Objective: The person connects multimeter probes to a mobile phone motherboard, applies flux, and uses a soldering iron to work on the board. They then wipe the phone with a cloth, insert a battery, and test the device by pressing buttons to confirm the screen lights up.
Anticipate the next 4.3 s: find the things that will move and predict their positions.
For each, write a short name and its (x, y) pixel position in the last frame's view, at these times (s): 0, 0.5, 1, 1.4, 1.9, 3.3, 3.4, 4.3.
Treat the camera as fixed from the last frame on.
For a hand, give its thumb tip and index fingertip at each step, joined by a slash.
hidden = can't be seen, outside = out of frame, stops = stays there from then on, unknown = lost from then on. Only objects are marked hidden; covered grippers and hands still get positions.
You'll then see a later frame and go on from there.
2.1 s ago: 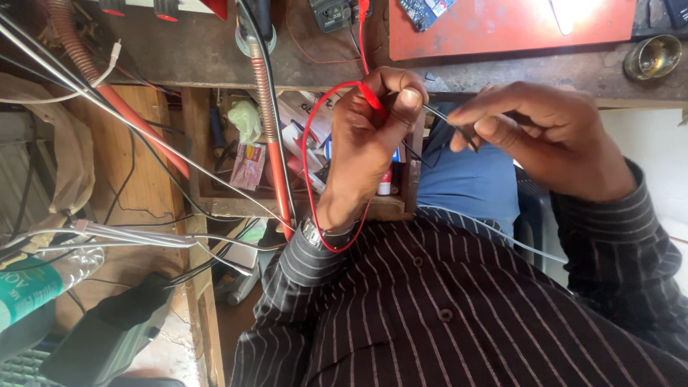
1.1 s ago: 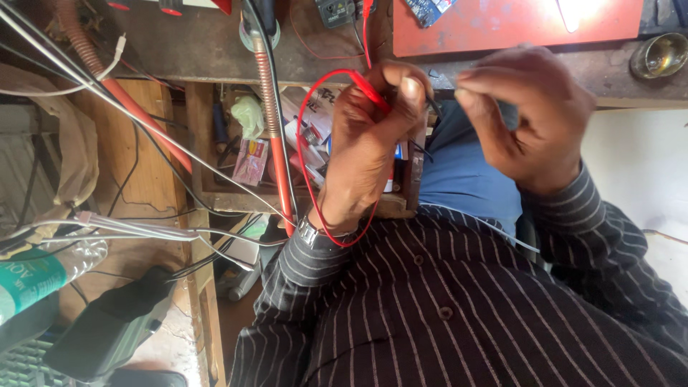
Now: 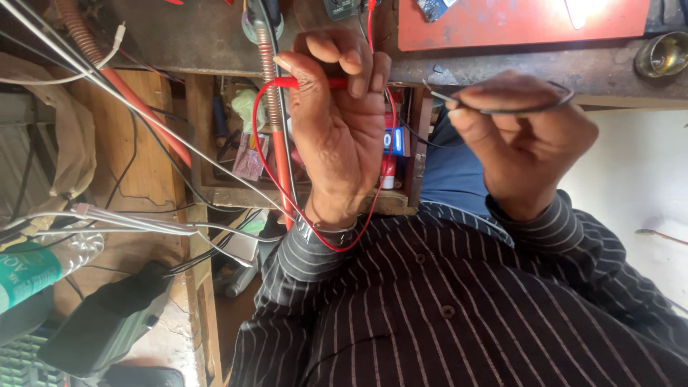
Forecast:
red multimeter probe: (331, 83) (336, 86) (338, 85) (337, 87) (341, 89) (356, 99) stops
black multimeter probe lead: (484, 109) (473, 118) (472, 118) (470, 117) (471, 116) (471, 117) (470, 116) (478, 110)
left hand: (283, 60)/(336, 68) (288, 64)/(335, 82) (289, 65)/(335, 82) (289, 65)/(335, 83) (292, 66)/(338, 83) (306, 78)/(354, 100) (306, 80)/(354, 98) (306, 79)/(355, 93)
right hand: (464, 105)/(473, 91) (436, 115)/(449, 100) (431, 116)/(444, 102) (432, 115)/(443, 104) (432, 115)/(443, 104) (435, 115)/(447, 103) (436, 115)/(447, 104) (443, 109)/(457, 97)

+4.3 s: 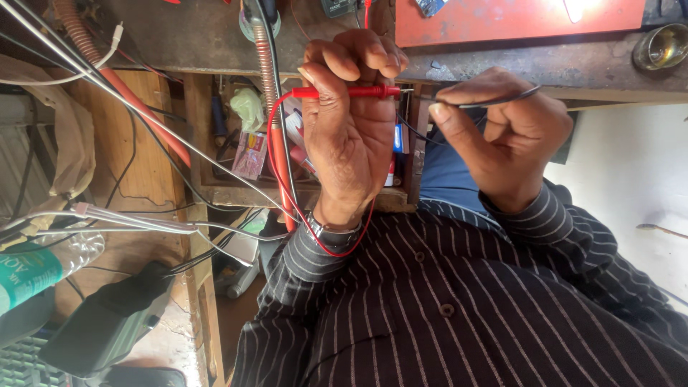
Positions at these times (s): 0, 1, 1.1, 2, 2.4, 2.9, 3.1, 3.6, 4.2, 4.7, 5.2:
red multimeter probe: (353, 92) (357, 93) (344, 98) (201, 152) (338, 135) (357, 133) (347, 136) stops
black multimeter probe lead: (475, 104) (485, 93) (488, 91) (405, 281) (347, 192) (366, 146) (375, 128) hidden hidden hidden hidden
digital multimeter: (344, 6) (344, 6) (344, 6) (344, 6) (344, 6) (344, 6) (344, 6) outside outside outside outside
right hand: (441, 104)/(454, 92) (451, 96)/(461, 84) (458, 92)/(467, 82) (450, 296)/(378, 310) (369, 208)/(348, 202) (378, 196)/(368, 181) (404, 154)/(410, 106) (419, 131)/(437, 88) (433, 138)/(437, 122) (399, 149)/(391, 130) (489, 59)/(499, 35)

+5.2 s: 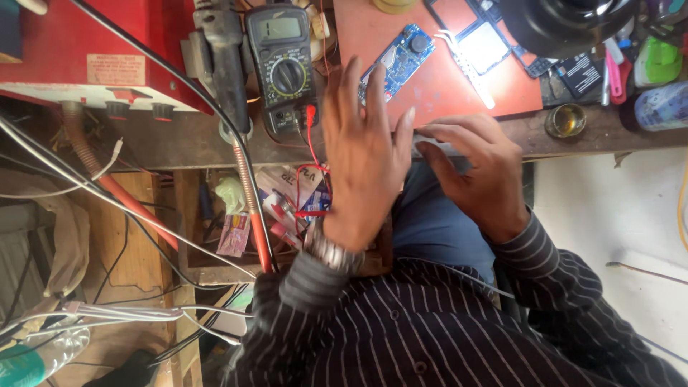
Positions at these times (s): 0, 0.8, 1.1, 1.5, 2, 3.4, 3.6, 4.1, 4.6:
blue phone motherboard: (398, 62) (396, 99) (406, 100) stops
pink toothbrush: (607, 82) (607, 82) (607, 82) (607, 82) (620, 73) (444, 173) (449, 183) (457, 206) (423, 217)
brown glass bottle: (658, 110) (658, 110) (658, 110) (658, 110) (658, 110) (658, 110) (658, 110) (660, 133) (507, 121)
left hand: (409, 114)/(375, 64) (425, 123)/(373, 82) (415, 120)/(387, 95) (410, 104)/(386, 87) (411, 97)/(384, 81) (473, 134)/(470, 92) (476, 149)/(478, 104) (481, 168)/(488, 139) (420, 175)/(427, 139)
right hand: (424, 146)/(426, 130) (420, 145)/(428, 116) (420, 153)/(430, 122) (442, 150)/(451, 124) (631, 97)/(643, 83) (628, 180)/(673, 164) (671, 129)/outside (623, 163)/(673, 131) (492, 135)/(485, 109)

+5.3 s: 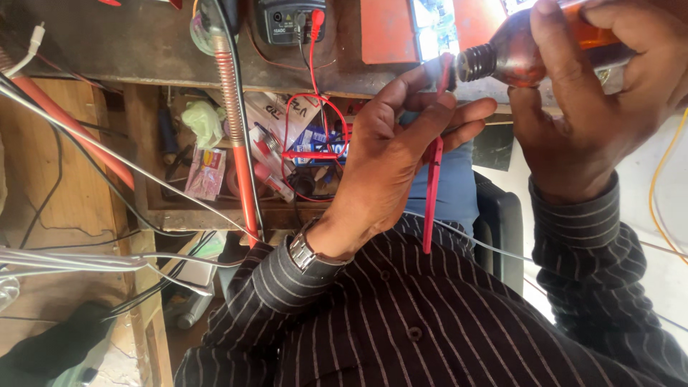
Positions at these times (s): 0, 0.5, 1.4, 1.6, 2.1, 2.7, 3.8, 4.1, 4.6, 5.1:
blue phone motherboard: (435, 24) (435, 24) (435, 24) (435, 24) (435, 24) (435, 24) (435, 13) (432, 8) (424, 18) (422, 19)
pink toothbrush: (436, 156) (436, 154) (441, 156) (439, 156) (445, 151) (468, 136) (521, 3) outside (454, 10) outside
brown glass bottle: (543, 45) (534, 45) (550, 47) (546, 60) (615, 56) outside (671, 64) stops
left hand: (446, 99)/(451, 62) (446, 96)/(458, 62) (452, 99)/(461, 66) (450, 98)/(459, 64) (455, 96)/(470, 67) (472, 92)/(480, 57) (482, 36)/outside (430, 45)/outside (419, 52)/outside (418, 49)/outside
right hand: (544, 78)/(549, 27) (551, 75)/(544, 25) (546, 87)/(553, 36) (549, 95)/(550, 46) (565, 88)/(603, 48) outside (526, 19)/outside (506, 16)/outside (480, 49)/(457, 9) (479, 49)/(457, 6)

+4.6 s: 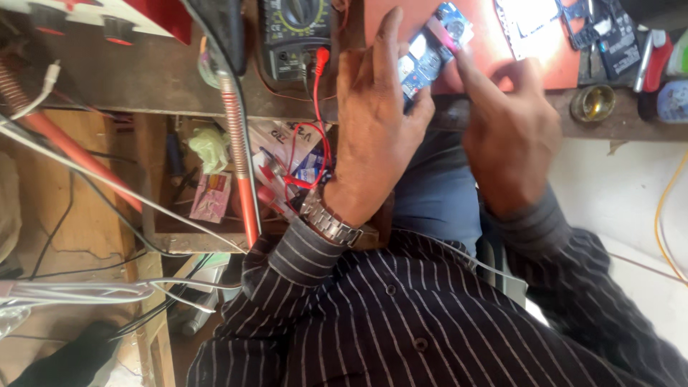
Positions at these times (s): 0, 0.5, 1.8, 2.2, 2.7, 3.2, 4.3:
pink toothbrush: (457, 52) (454, 40) (491, 35) (465, 4) (456, 9) (453, 37) (450, 45)
left hand: (422, 87)/(390, 8) (421, 85)/(380, 0) (418, 87)/outside (419, 84)/(377, 0) (420, 85)/outside (421, 84)/(382, 0) (421, 87)/(387, 7)
right hand: (483, 87)/(460, 50) (482, 88)/(460, 47) (512, 76)/(498, 44) (494, 62)/(478, 18) (496, 66)/(471, 26) (485, 83)/(464, 45) (484, 93)/(460, 56)

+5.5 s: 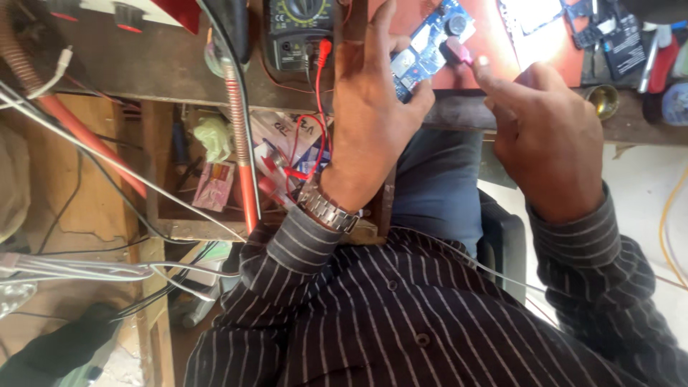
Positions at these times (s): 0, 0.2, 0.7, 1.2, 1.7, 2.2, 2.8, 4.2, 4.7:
pink toothbrush: (469, 59) (437, 14) (554, 81) (447, 50) (444, 72) (475, 46) (445, 46) hidden (447, 22)
left hand: (421, 81)/(390, 0) (424, 77)/outside (420, 84)/(410, 14) (419, 82)/(411, 25) (423, 81)/(410, 26) (420, 82)/(411, 26) (421, 81)/(411, 26) (422, 78)/(414, 29) (421, 84)/(412, 33)
right hand: (489, 94)/(474, 63) (482, 73)/(465, 32) (543, 88)/(551, 46) (482, 93)/(458, 54) (473, 100)/(454, 69) (501, 94)/(479, 64) (479, 91)/(465, 60) (490, 66)/(462, 32) (483, 68)/(448, 25)

